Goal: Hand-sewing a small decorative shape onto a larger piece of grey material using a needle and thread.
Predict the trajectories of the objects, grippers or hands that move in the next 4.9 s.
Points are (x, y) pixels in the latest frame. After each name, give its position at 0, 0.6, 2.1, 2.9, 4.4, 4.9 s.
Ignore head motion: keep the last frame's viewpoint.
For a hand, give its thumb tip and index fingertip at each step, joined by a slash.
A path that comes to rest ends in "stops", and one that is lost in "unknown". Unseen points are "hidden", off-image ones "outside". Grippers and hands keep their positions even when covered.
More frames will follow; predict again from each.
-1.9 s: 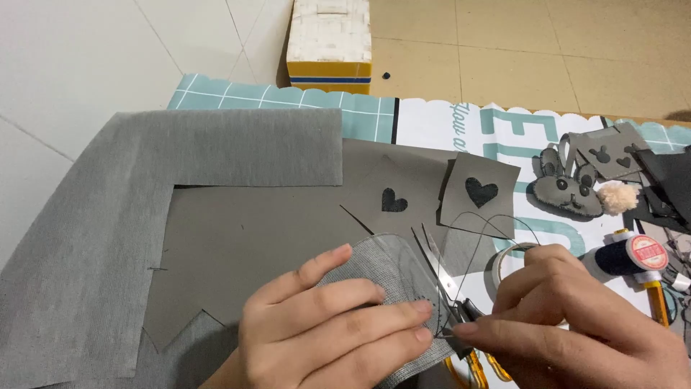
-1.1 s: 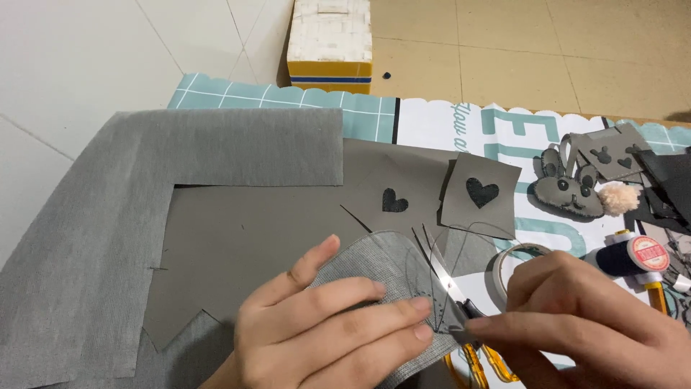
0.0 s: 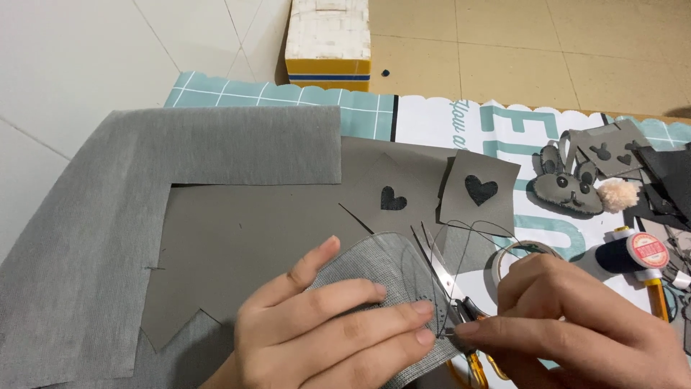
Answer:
grey fabric panel with decorative shapes: (405, 286) (429, 363) (467, 329) (463, 329) (429, 320) (414, 290)
sewing needle with black thread: (449, 334) hidden hidden hidden (462, 313) hidden
left hand: (405, 338)/(428, 335) (429, 350)/(423, 338) (412, 302)/(389, 309) (407, 295)/(384, 303) (405, 288)/(409, 277) (386, 258)/(390, 247)
right hand: (474, 321)/(458, 324) (470, 338)/(458, 340) (478, 318)/(433, 298) (488, 321)/(431, 286) (481, 311)/(483, 332) unknown

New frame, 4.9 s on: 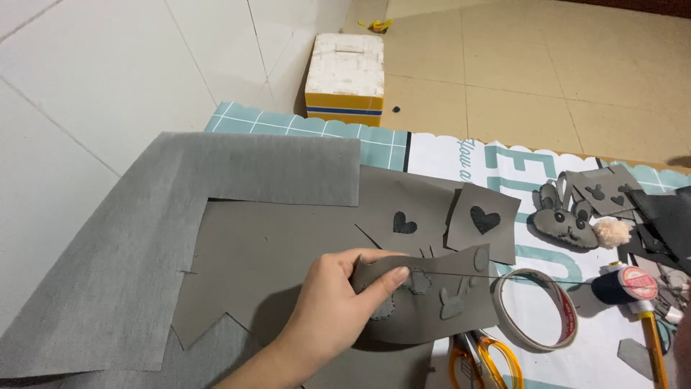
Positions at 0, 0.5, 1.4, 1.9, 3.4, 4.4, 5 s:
grey fabric panel with decorative shapes: (426, 303) (432, 322) (425, 329) (426, 332) (463, 333) (469, 374) (455, 357)
sewing needle with black thread: hidden hidden (442, 310) (444, 310) (410, 311) (487, 281) (531, 237)
left hand: (403, 272)/(405, 264) (416, 281)/(411, 291) (422, 290)/(425, 290) (423, 291)/(426, 291) (398, 292)/(399, 285) (451, 345)/(453, 336) (434, 325)/(444, 318)

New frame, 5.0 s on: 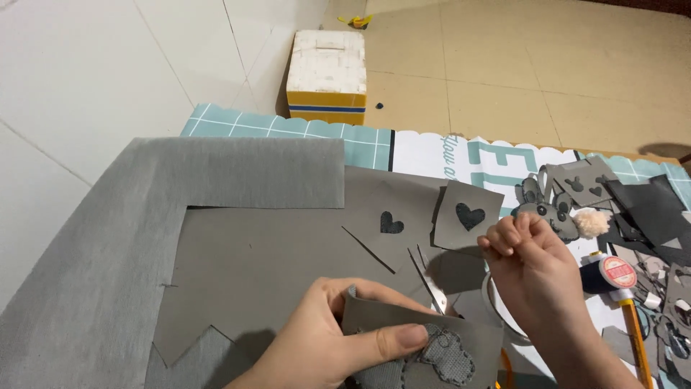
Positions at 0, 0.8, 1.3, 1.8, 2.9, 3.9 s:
grey fabric panel with decorative shapes: (448, 357) (454, 368) (424, 353) (417, 297) (423, 327) (466, 351)
sewing needle with black thread: (516, 229) (537, 210) (546, 214) (471, 347) (455, 362) hidden
left hand: (425, 326)/(435, 316) (429, 348)/(439, 338) (418, 331)/(412, 320) (413, 329)/(419, 338) (425, 365)/(431, 366) (427, 328)/(425, 327)
right hand: (507, 235)/(524, 232) (541, 213)/(547, 216) (548, 239)/(548, 223) (497, 344)/(479, 334) (470, 340)/(464, 353) (467, 327)/(452, 330)

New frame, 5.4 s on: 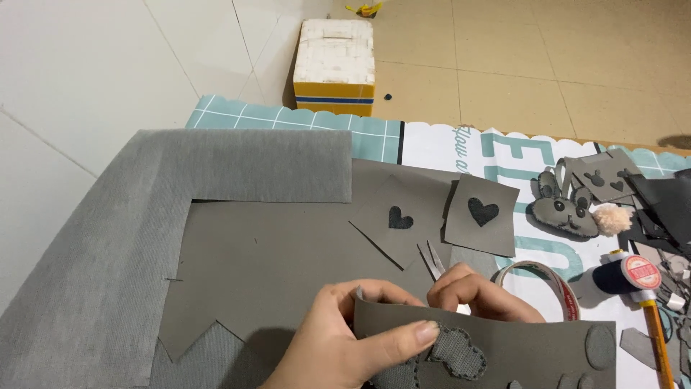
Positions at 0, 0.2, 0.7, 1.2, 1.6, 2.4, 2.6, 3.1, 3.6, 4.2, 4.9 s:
grey fabric panel with decorative shapes: (491, 354) (497, 359) (454, 370) (441, 332) (434, 329) (487, 370) (481, 367) (479, 342) (481, 345) (428, 354) (435, 348)
sewing needle with black thread: hidden hidden (487, 320) (470, 387) (466, 383) hidden hidden hidden hidden (427, 299) (485, 315)
left hand: (429, 321)/(424, 318) (433, 325)/(426, 327) (441, 366)/(448, 354) (420, 368)/(451, 371) (423, 373)/(445, 369) (439, 345)/(431, 347) (442, 343)/(432, 349) (419, 307)/(402, 312) (414, 300)/(388, 319) (419, 306)/(405, 325) (420, 315)/(406, 317)
right hand: (461, 330)/(445, 320) (473, 325)/(446, 328) (501, 301)/(499, 322) (498, 378)/(478, 364) (501, 379)/(476, 362) (463, 340)/(467, 351) (488, 350)/(469, 344) (474, 313)/(450, 309) (500, 299)/(462, 270) (438, 304)/(434, 299) (501, 325)/(510, 327)

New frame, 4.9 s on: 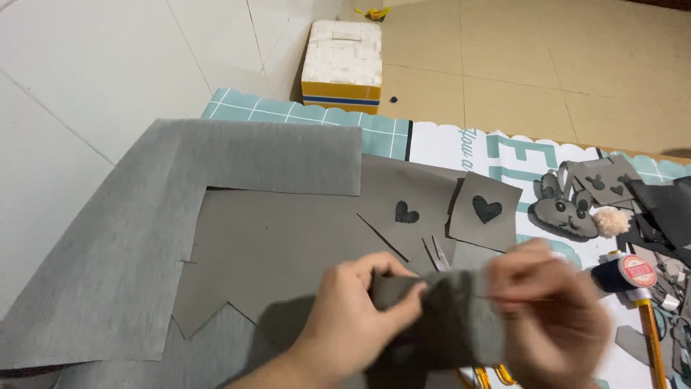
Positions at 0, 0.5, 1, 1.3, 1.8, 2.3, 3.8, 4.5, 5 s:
grey fabric panel with decorative shapes: (437, 324) (443, 306) (442, 328) (440, 323) (442, 329) (442, 330) (416, 239) (454, 350) (452, 342)
sewing needle with black thread: (486, 292) (478, 303) (471, 314) (466, 320) (453, 300) (450, 298) hidden (444, 324) (439, 300)
left hand: (424, 293)/(410, 296) (423, 274)/(426, 274) (436, 285)/(436, 290) (433, 282)/(436, 284) (436, 286)/(440, 287) (437, 293)/(433, 295) (330, 275)/(398, 244) (442, 337)/(445, 330) (437, 319)/(434, 317)

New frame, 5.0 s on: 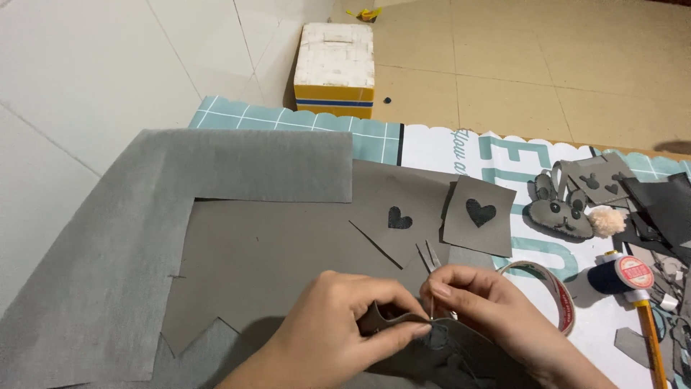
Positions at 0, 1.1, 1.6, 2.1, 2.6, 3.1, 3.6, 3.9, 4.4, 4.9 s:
grey fabric panel with decorative shapes: (443, 351) (457, 360) (461, 380) (451, 356) (454, 359) (454, 363) (436, 360) (419, 327) (463, 355) (436, 315)
sewing needle with black thread: (432, 306) (443, 302) (488, 242) (512, 222) (535, 218) (552, 208) hidden hidden hidden (468, 329)
left hand: (428, 328)/(425, 326) (436, 328)/(438, 320) (452, 370)/(459, 357) (432, 316)/(412, 331) (437, 320)/(433, 336) (436, 331)/(425, 342) (438, 334)/(419, 334) (435, 353)/(422, 303) (424, 339)/(429, 323) (419, 343)/(430, 341)
right hand: (434, 287)/(435, 310) (443, 282)/(440, 298) (486, 257)/(493, 256) (508, 226)/(534, 242) (519, 229)/(548, 232) (533, 239)/(564, 231) (464, 363)/(474, 363) (454, 329)/(478, 347) (526, 290)/(449, 270) (491, 332)/(478, 329)

